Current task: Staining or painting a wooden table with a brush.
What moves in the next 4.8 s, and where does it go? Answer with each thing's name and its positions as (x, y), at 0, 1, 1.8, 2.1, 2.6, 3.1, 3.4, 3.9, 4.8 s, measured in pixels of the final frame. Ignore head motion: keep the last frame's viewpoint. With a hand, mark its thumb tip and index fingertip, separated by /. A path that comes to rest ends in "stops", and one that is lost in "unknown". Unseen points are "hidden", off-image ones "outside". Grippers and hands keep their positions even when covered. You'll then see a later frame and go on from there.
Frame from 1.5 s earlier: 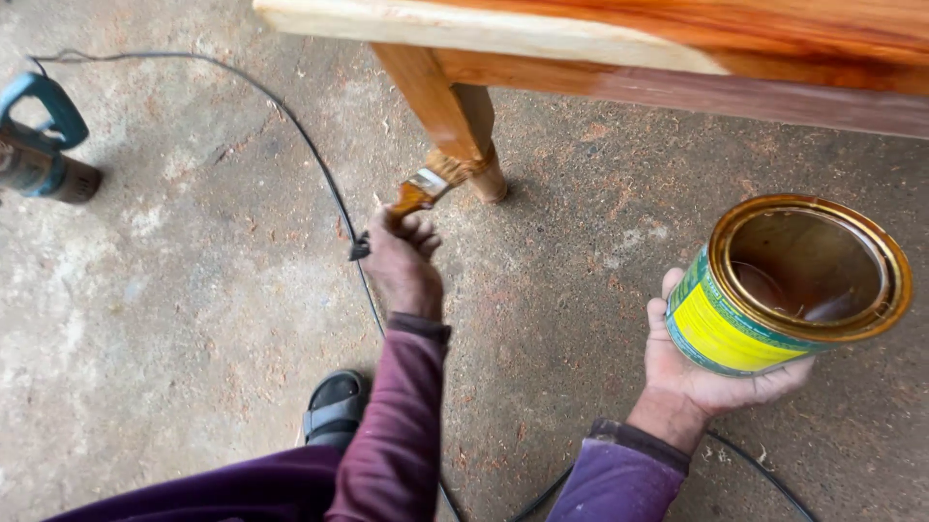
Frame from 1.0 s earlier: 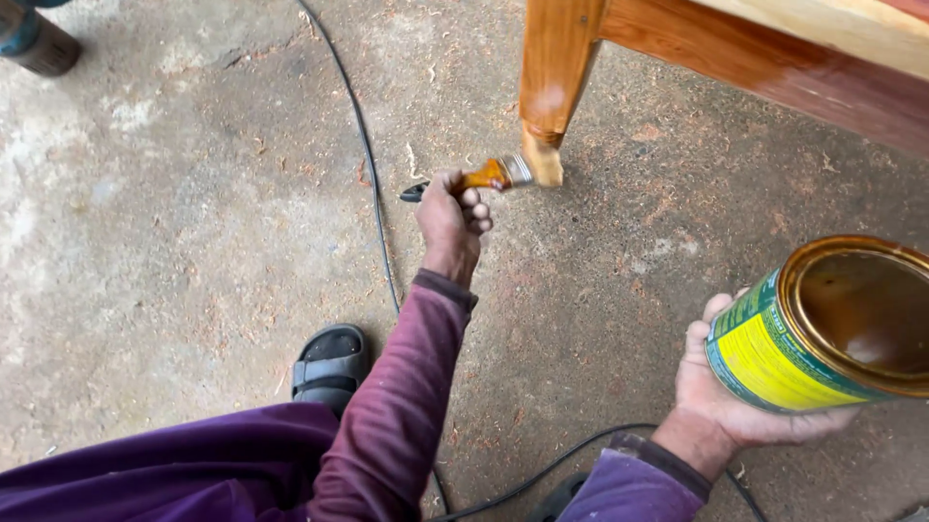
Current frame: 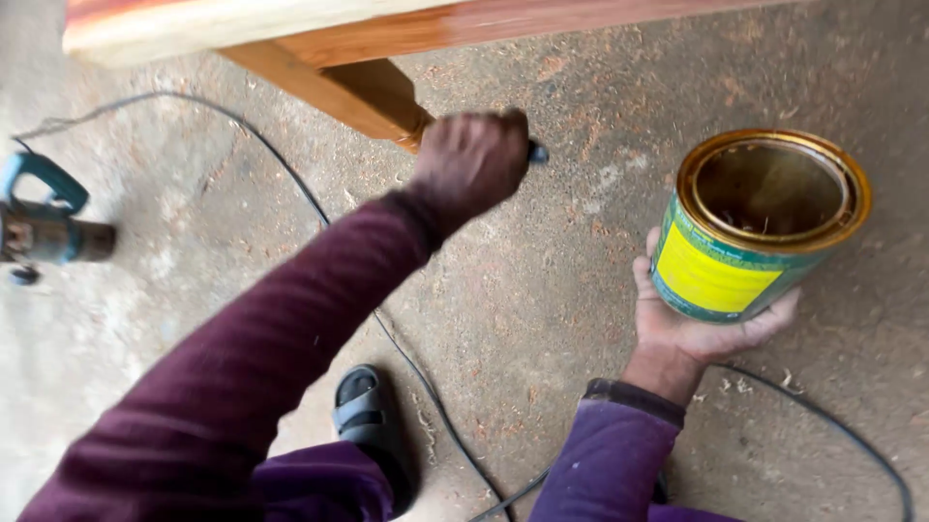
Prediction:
paintbrush with yellow and black handle: (528, 149) hidden hidden (492, 162) (403, 186) (442, 183) (466, 205) (439, 219) (401, 194)
open green and yellow varnish can: (755, 228) (777, 250) (776, 247) (767, 246) (766, 242) (775, 235) (748, 229) (690, 229) (718, 234)
left hand: (528, 139)/(501, 136) (428, 79)/(422, 70) (517, 85)/(499, 86) (507, 190)/(506, 155) (445, 229)/(438, 189) (473, 224)/(466, 182) (488, 232)/(476, 203) (460, 242)/(450, 225) (406, 208)/(396, 192)
right hand: (800, 276)/(749, 202) (848, 299)/(797, 238) (836, 307)/(788, 249) (834, 304)/(787, 242) (830, 296)/(777, 225) (833, 290)/(772, 219) (813, 286)/(753, 209) (781, 284)/(737, 219) (797, 302)/(761, 232)

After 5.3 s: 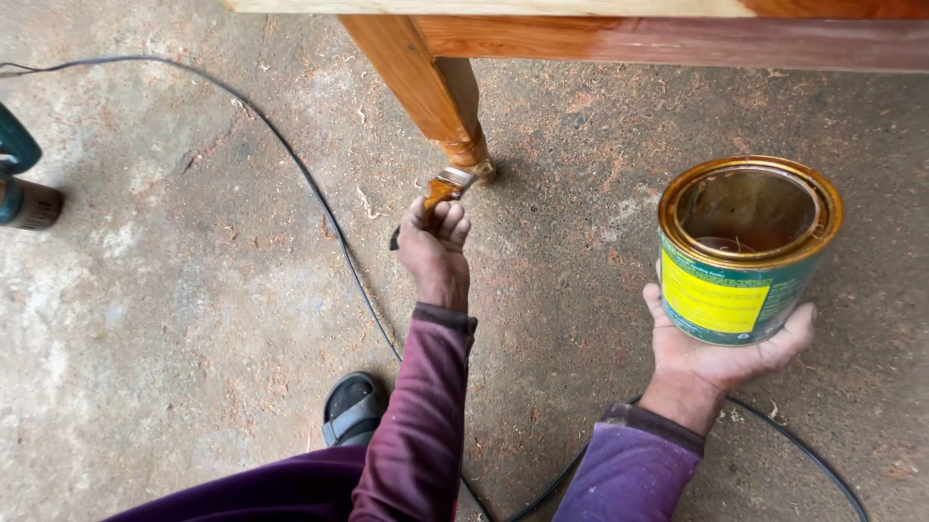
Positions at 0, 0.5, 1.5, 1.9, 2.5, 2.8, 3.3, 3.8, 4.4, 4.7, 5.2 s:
paintbrush with yellow and black handle: (434, 197) (437, 210) (440, 213) (439, 220) (487, 225) (480, 237) (489, 206) (469, 204) (493, 209) (477, 209) (533, 209)
open green and yellow varnish can: (746, 249) (724, 259) (700, 256) (690, 251) (690, 254) (702, 262) (707, 249) (735, 257) (757, 268) (761, 265) (770, 264)
left hand: (412, 208)/(431, 204) (415, 230)/(423, 208) (421, 226)/(424, 208) (431, 236)/(434, 216) (464, 239)/(472, 220) (486, 247)/(479, 231) (500, 235)/(496, 214) (487, 230)/(484, 207) (494, 233)/(491, 215) (481, 233)/(476, 218) (533, 238)/(535, 214)
right hand: (814, 310)/(766, 247) (771, 302)/(720, 226) (740, 308)/(685, 244) (731, 305)/(686, 233) (732, 300)/(685, 228) (751, 305)/(705, 235) (751, 286)/(697, 230) (786, 299)/(725, 234) (821, 311)/(757, 241) (825, 309)/(764, 242) (838, 310)/(775, 242)

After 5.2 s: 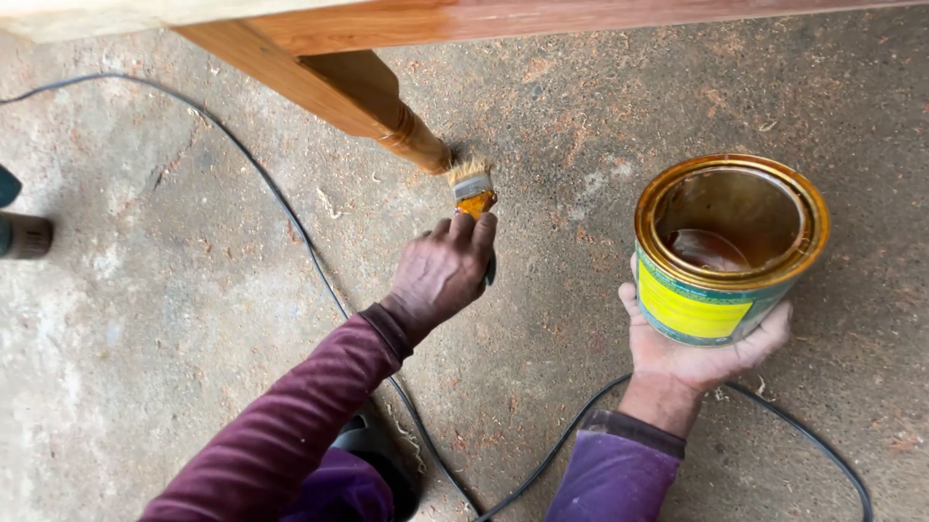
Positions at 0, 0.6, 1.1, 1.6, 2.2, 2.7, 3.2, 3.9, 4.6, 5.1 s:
paintbrush with yellow and black handle: (476, 209) (530, 78) (453, 181) (401, 223) (412, 235) (524, 142) hidden hidden (520, 73) (505, 100)
open green and yellow varnish can: (724, 248) (793, 277) (847, 298) (747, 280) (777, 180) (835, 126) (916, 155) outside outside outside
left hand: (479, 239)/(479, 213) (509, 93)/(504, 84) (476, 199)/(460, 194) (416, 255)/(404, 255) (433, 261)/(422, 253) (515, 149)/(495, 145) (510, 72)/(502, 55) (463, 66)/(470, 53) (495, 97)/(511, 59) (500, 115)/(502, 102)
right hand: (793, 296)/(731, 222) (877, 351)/(813, 258) outside/(866, 276) (773, 348)/(713, 254) (835, 230)/(748, 152) (926, 166)/(808, 111) outside/(901, 147) outside outside outside

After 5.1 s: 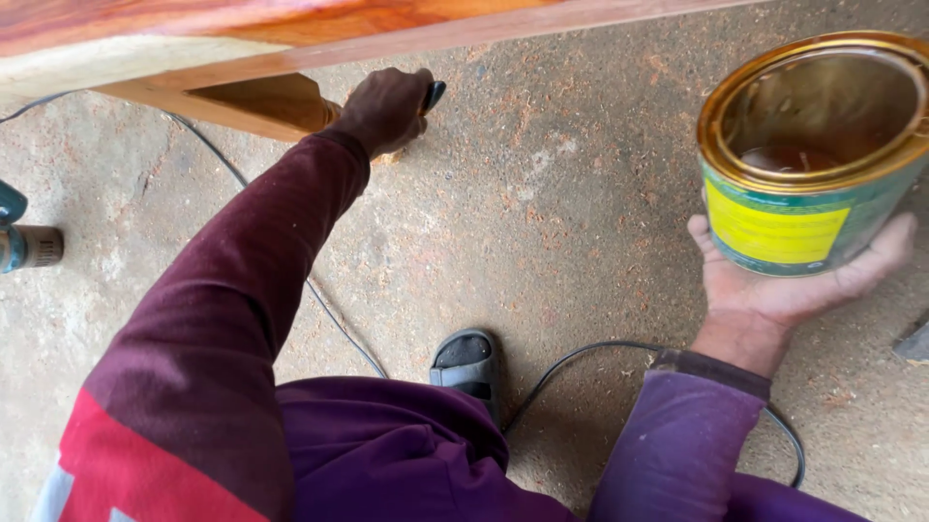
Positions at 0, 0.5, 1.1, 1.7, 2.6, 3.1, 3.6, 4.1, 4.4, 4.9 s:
paintbrush with yellow and black handle: (425, 101) (432, 97) (446, 130) (433, 85) (382, 113) (394, 120) (415, 142) (427, 138) (444, 131) (433, 154)
open green and yellow varnish can: (810, 155) (815, 156) (816, 167) (822, 162) (817, 176) (808, 191) (808, 200) (809, 197) stops
left hand: (422, 116)/(423, 103) (421, 105)/(421, 88) (428, 130)/(434, 120) (412, 104)/(415, 86) (394, 57)/(391, 52) (407, 64)/(405, 63) (437, 107)/(437, 94) (436, 138)/(438, 126) (442, 143)/(443, 132) (441, 148)/(442, 142)
right hand: (923, 223)/(817, 136) outside/(843, 137) outside/(854, 142) outside/(872, 125) outside/(860, 156) outside/(861, 159) outside/(853, 177) outside/(856, 176) stops

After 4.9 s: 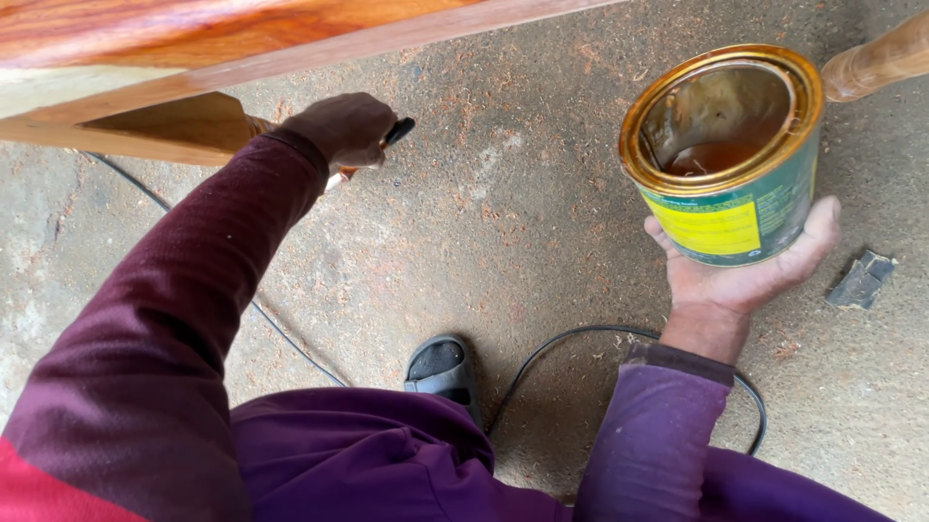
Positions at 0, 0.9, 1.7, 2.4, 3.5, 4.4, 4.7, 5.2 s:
paintbrush with yellow and black handle: (372, 152) (377, 131) (343, 151) (383, 113) (306, 129) (306, 176) (387, 217) (513, 237)
open green and yellow varnish can: (723, 155) (722, 154) (728, 160) (734, 159) (650, 142) (659, 147) (639, 154) (749, 197)
left hand: (379, 146)/(380, 139) (368, 143)/(369, 131) (360, 152)/(357, 139) (375, 118)/(376, 105) (377, 162)/(360, 149) (362, 214)/(349, 208) (412, 228)/(413, 217) (499, 245)/(514, 208)
right hand: (847, 206)/(767, 131) (840, 206)/(766, 137) (852, 211)/(770, 137) (857, 217)/(775, 141) (756, 157)/(676, 115) (756, 169)/(679, 119) (739, 174)/(670, 124) (844, 238)/(786, 150)

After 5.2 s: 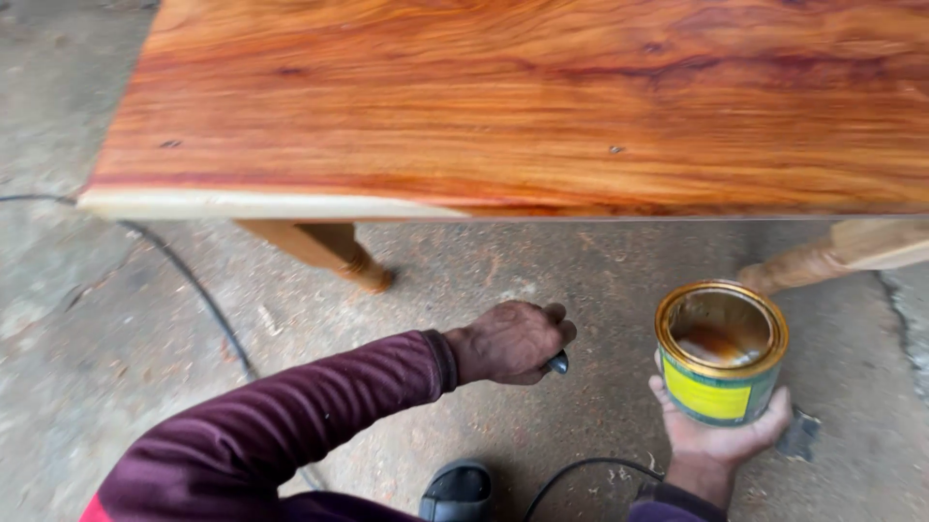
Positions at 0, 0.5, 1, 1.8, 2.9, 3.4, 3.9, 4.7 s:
paintbrush with yellow and black handle: (553, 361) (485, 340) (437, 382) (624, 451) (802, 440) (763, 448) (749, 420) (738, 416)
open green and yellow varnish can: (720, 352) (681, 386) (603, 343) (670, 390) (638, 379) (618, 373) (653, 367) (674, 369)
left hand: (540, 366)/(555, 338) (497, 355)/(500, 331) (446, 394)/(443, 377) (641, 455)/(624, 416) (835, 457)/(781, 414) (792, 467)/(766, 428) (768, 440)/(739, 416) (752, 437)/(704, 434)
right hand: (789, 385)/(738, 324) (752, 411)/(706, 362) (668, 302)/(597, 289) (731, 360)/(677, 340) (719, 361)/(657, 343) (683, 343)/(623, 331) (701, 336)/(638, 325) (729, 337)/(648, 314)

